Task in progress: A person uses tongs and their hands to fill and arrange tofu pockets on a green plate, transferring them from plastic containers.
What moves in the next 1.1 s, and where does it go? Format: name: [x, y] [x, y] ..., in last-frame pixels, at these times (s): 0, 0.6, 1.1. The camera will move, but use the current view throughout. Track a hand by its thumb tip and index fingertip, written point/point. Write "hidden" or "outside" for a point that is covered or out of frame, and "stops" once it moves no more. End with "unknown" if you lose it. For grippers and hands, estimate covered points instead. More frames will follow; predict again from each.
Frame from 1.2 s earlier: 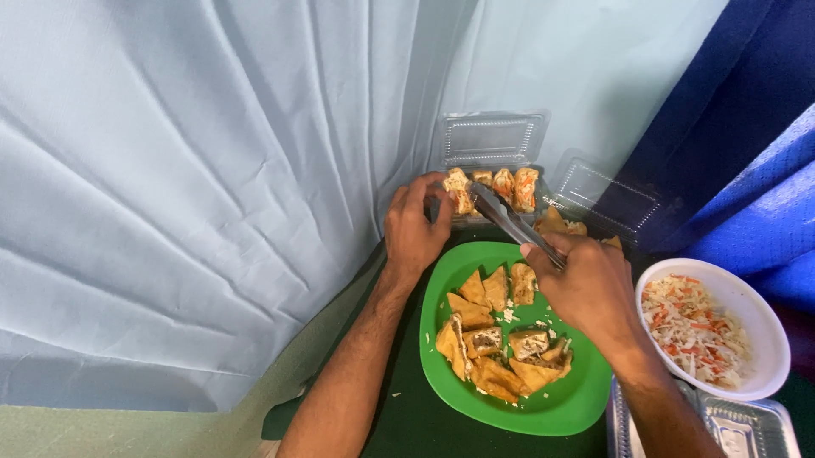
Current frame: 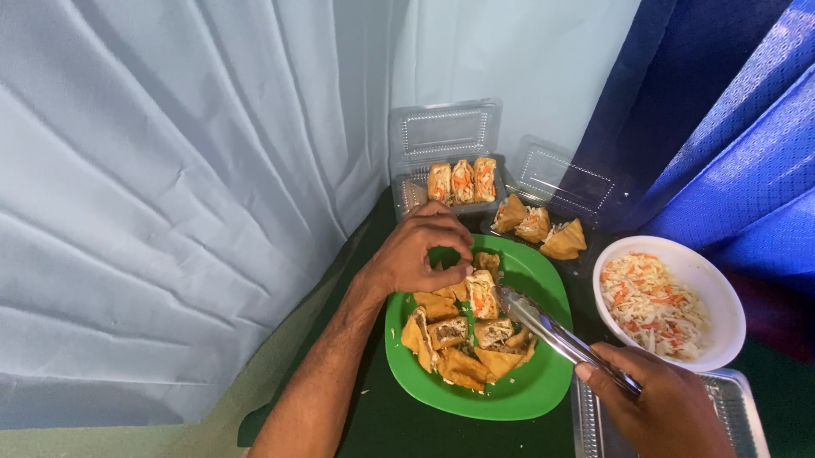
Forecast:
left hand: [473, 270]/[468, 264] [472, 283]/[468, 278] [482, 287]/[478, 282]

